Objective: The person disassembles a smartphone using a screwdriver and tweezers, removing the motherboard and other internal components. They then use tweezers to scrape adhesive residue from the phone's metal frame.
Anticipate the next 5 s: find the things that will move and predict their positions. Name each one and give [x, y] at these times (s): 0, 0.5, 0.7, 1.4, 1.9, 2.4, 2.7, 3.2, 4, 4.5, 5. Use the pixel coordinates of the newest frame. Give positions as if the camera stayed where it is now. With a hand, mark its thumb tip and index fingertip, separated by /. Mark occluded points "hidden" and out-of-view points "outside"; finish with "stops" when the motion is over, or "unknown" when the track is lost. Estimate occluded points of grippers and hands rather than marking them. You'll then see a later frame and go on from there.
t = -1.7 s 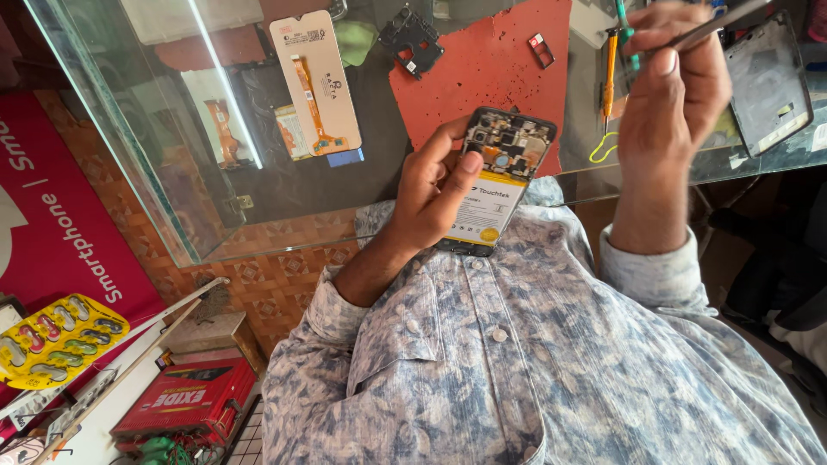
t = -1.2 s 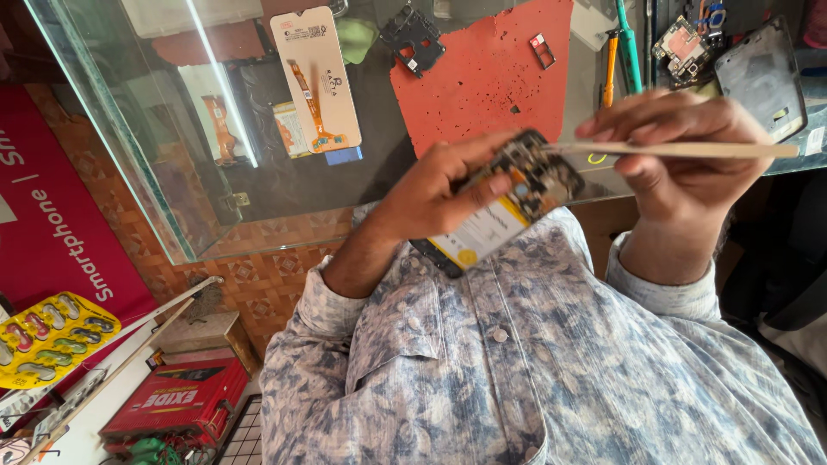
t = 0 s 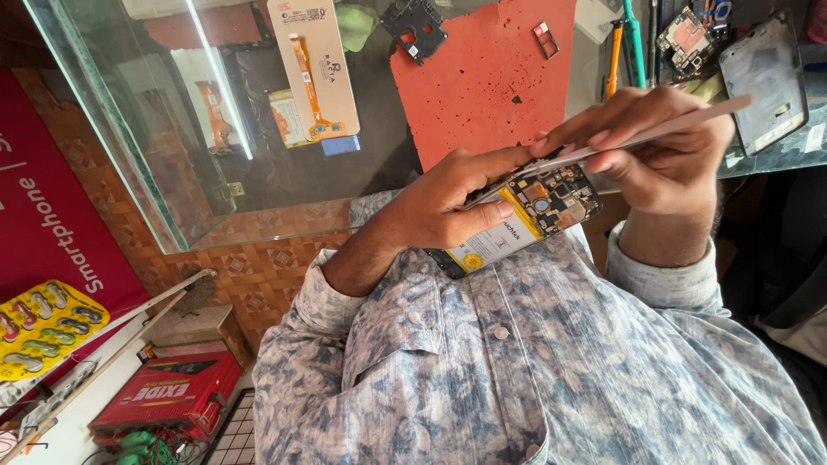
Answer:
opened smartphone with yellow-edged battery: [512, 217] [512, 214] [512, 214] [512, 216] [490, 177] [498, 184] [496, 182] [485, 184] [496, 188] [498, 192] [514, 198]
metal tweezers: [633, 138] [636, 201] [653, 151] [624, 140] [639, 155] [677, 179] [672, 188] [641, 193] [646, 174] [695, 203] [705, 187]
phone motherboard: [553, 194] [546, 185] [550, 189] [550, 191] [502, 130] [510, 142] [506, 141] [499, 132] [506, 142] [511, 149] [528, 164]
left hand: [509, 212]/[542, 159] [502, 210]/[537, 139] [509, 212]/[544, 144] [510, 203]/[538, 149] [471, 159]/[461, 93] [477, 171]/[457, 103] [473, 166]/[452, 100] [470, 153]/[458, 88] [482, 163]/[462, 91] [486, 176]/[468, 100] [501, 193]/[488, 121]
right hand: [601, 154]/[604, 148] [599, 183]/[596, 187] [618, 155]/[620, 157] [609, 156]/[607, 145] [615, 162]/[630, 139] [635, 170]/[643, 153] [628, 176]/[645, 160] [598, 175]/[618, 162] [610, 173]/[624, 161] [669, 199]/[662, 181] [665, 173]/[685, 160]

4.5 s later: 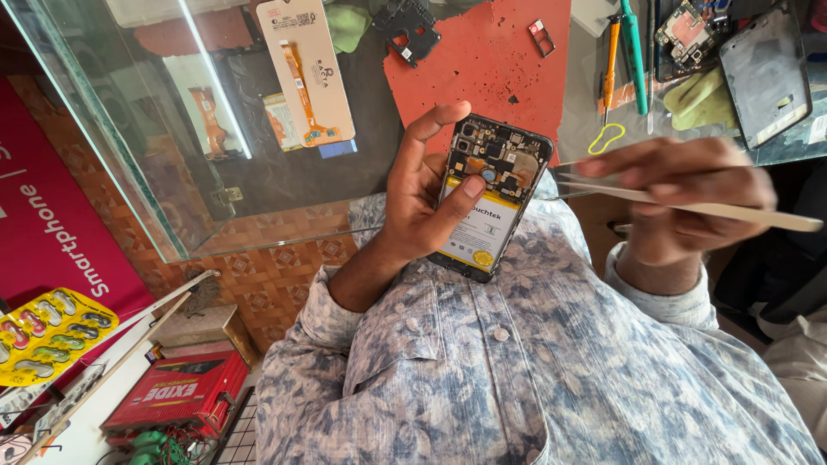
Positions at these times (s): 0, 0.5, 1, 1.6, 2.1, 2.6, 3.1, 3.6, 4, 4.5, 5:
opened smartphone with yellow-edged battery: [488, 198] [503, 205] [506, 212] [502, 210] [509, 216] [516, 209] [520, 209] [535, 215] [538, 214] [509, 178] [503, 185]
metal tweezers: [685, 204] [692, 189] [691, 174] [657, 139] [659, 205] [625, 163] [628, 162] [639, 145] [643, 130] [585, 224] [559, 143]
phone motherboard: [500, 154] [515, 170] [522, 178] [523, 180] [518, 255] [537, 245] [540, 246] [550, 252] [553, 251] [531, 187] [530, 150]
left hand: [475, 182]/[455, 106] [489, 200]/[473, 128] [492, 207]/[488, 126] [490, 205]/[482, 123] [477, 246]/[491, 224] [499, 257]/[513, 233] [503, 253]/[515, 230] [515, 258]/[528, 233] [520, 253]/[533, 230] [496, 190]/[506, 164] [462, 168]/[458, 131]
right hand: [659, 200]/[652, 183] [652, 176]/[671, 162] [648, 168]/[662, 151] [634, 160]/[637, 139] [614, 220]/[621, 197] [585, 179]/[597, 166] [582, 167]/[595, 162] [615, 153]/[612, 156] [609, 148]/[611, 137] [530, 228]/[550, 169] [548, 152]/[565, 148]

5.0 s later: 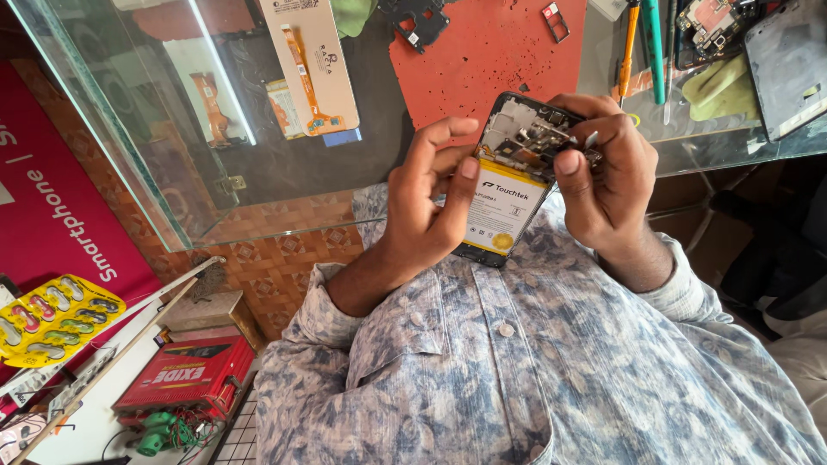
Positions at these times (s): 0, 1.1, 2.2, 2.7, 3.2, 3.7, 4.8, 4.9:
opened smartphone with yellow-edged battery: [513, 181] [508, 183] [492, 191] [494, 186] stops
metal tweezers: [572, 137] [574, 135] [561, 130] [571, 122] [614, 135] [609, 147] stops
phone motherboard: [543, 145] [539, 145] [525, 146] [531, 140] [537, 117] [520, 136] stops
left hand: [471, 162]/[468, 124] [469, 153]/[468, 159] [346, 35]/[334, 30] [477, 163]/[506, 135] [482, 148]/[504, 160] [491, 169]/[509, 152] stops
right hand: [562, 147]/[579, 143] [562, 145]/[572, 140] [547, 139]/[556, 140] [557, 132]/[566, 141] [553, 129]/[575, 126] [547, 139]/[563, 124] [541, 142]/[562, 127] [542, 144]/[561, 124]

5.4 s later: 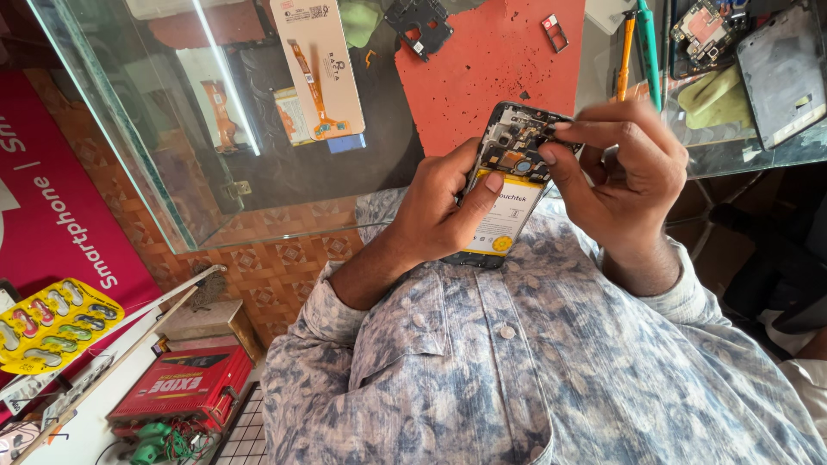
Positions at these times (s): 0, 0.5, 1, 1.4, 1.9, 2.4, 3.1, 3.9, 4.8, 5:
opened smartphone with yellow-edged battery: [505, 186] [508, 191] [515, 195] [518, 197] [505, 190] [510, 192] [503, 190] [517, 193] [400, 121] [364, 120]
metal tweezers: [612, 152] [619, 152] [607, 136] [608, 140] [616, 154] [614, 131] [599, 155] [587, 133] [575, 59] [532, 98]
phone motherboard: [526, 146] [529, 148] [536, 158] [539, 160] [516, 146] [526, 149] [516, 149] [527, 154] [396, 74] [357, 77]
left hand: [497, 179]/[511, 160] [500, 169]/[508, 176] [495, 177]/[513, 177] [490, 174]/[498, 190] [478, 165]/[491, 176] [491, 171]/[508, 167] [483, 167]/[497, 177] [504, 182]/[511, 176] [396, 116]/[384, 82] [357, 111]/[337, 79]
right hand: [543, 146]/[566, 136] [539, 150]/[573, 125] [553, 150]/[560, 152] [554, 149]/[560, 150] [550, 146]/[569, 125] [552, 149]/[583, 131] [547, 140]/[554, 121] [538, 146]/[581, 104] [571, 81]/[559, 76] [536, 104]/[534, 100]

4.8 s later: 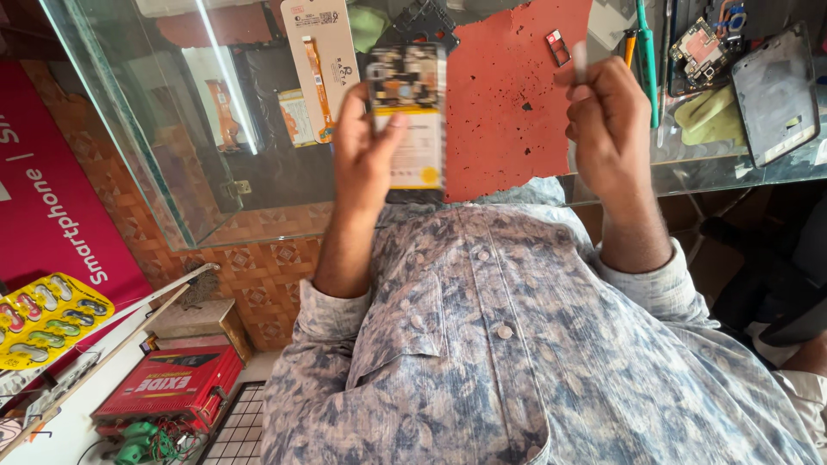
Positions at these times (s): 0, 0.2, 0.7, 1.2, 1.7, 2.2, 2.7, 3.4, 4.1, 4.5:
opened smartphone with yellow-edged battery: [407, 124] [370, 121] [310, 130] [409, 159] [445, 144] [444, 134] [388, 126] [384, 130] [326, 147] [272, 140]
metal tweezers: [580, 71] [536, 107] [508, 104] [488, 118] stops
phone motherboard: [406, 78] [366, 79] [300, 87] [415, 119] [453, 104] [449, 95] [391, 87] [392, 89] [329, 104] [261, 98]
black plastic motherboard cover: [425, 25] [425, 25] [425, 25] [425, 25] [425, 25] [425, 25] [425, 25] [425, 25] [406, 51] [339, 137]
white-backed display panel with orange flex cable: [320, 68] [320, 68] [300, 40] [303, 46] [303, 46] [303, 46] [303, 46] [303, 46] [291, 57] [225, 62]
left hand: [403, 119]/[393, 85] [365, 113]/[346, 80] [303, 121]/[283, 88] [404, 148]/[400, 114] [437, 132]/[434, 101] [431, 119]/[429, 94] [375, 109]/[373, 91] [376, 109]/[379, 91] [315, 133]/[312, 106] [259, 128]/[247, 105]
right hand: [575, 92]/[564, 87] [540, 113]/[539, 109] [498, 110]/[510, 91] [564, 62]/[573, 55] [645, 73]/[660, 62] [595, 126]/[602, 129] [619, 135]/[633, 138] [495, 150]/[497, 141] [405, 69]/[418, 13] [353, 156]/[334, 113]

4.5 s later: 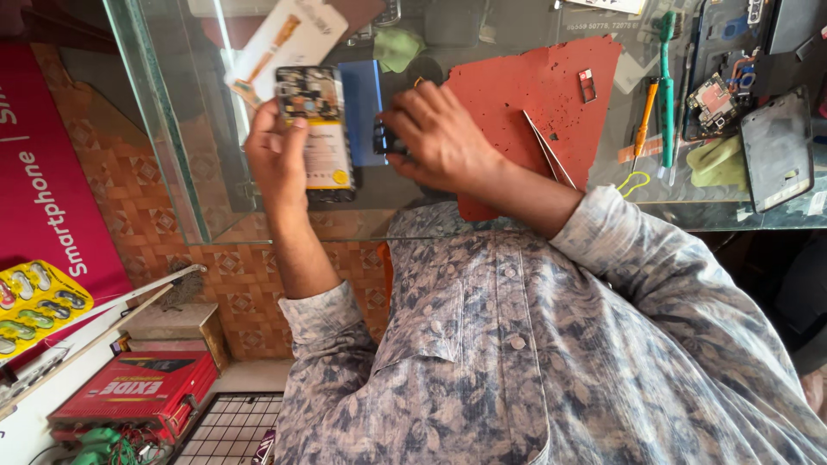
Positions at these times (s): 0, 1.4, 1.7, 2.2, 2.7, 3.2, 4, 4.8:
opened smartphone with yellow-edged battery: [317, 133] [354, 137] [358, 131] stops
metal tweezers: [549, 150] [549, 150] [549, 150] [549, 150] [615, 156] [657, 141] [613, 131] [695, 110]
phone motherboard: [309, 93] [356, 99] [359, 92] stops
black plastic motherboard cover: [388, 137] hidden [322, 123] stops
white-backed display panel with orange flex cable: [287, 52] [249, 54] stops
small SIM card tray: [587, 85] [587, 85] [587, 85] [587, 85] [627, 81] [608, 90] [309, 126] [311, 126]
left hand: [301, 121]/[293, 98] [342, 125]/[317, 107] [388, 130]/[373, 116] [405, 111]/[401, 102] [601, 79]/[609, 54] [594, 88]/[578, 77] [302, 135]/[294, 125] [513, 130]/[511, 102]
right hand: [392, 159]/[383, 114] [481, 164]/[487, 156] [501, 155]/[510, 155] [546, 182]/[570, 165] [598, 168]/[606, 172] [635, 156]/[647, 159] [614, 143]/[626, 152] [671, 141]/[672, 138]

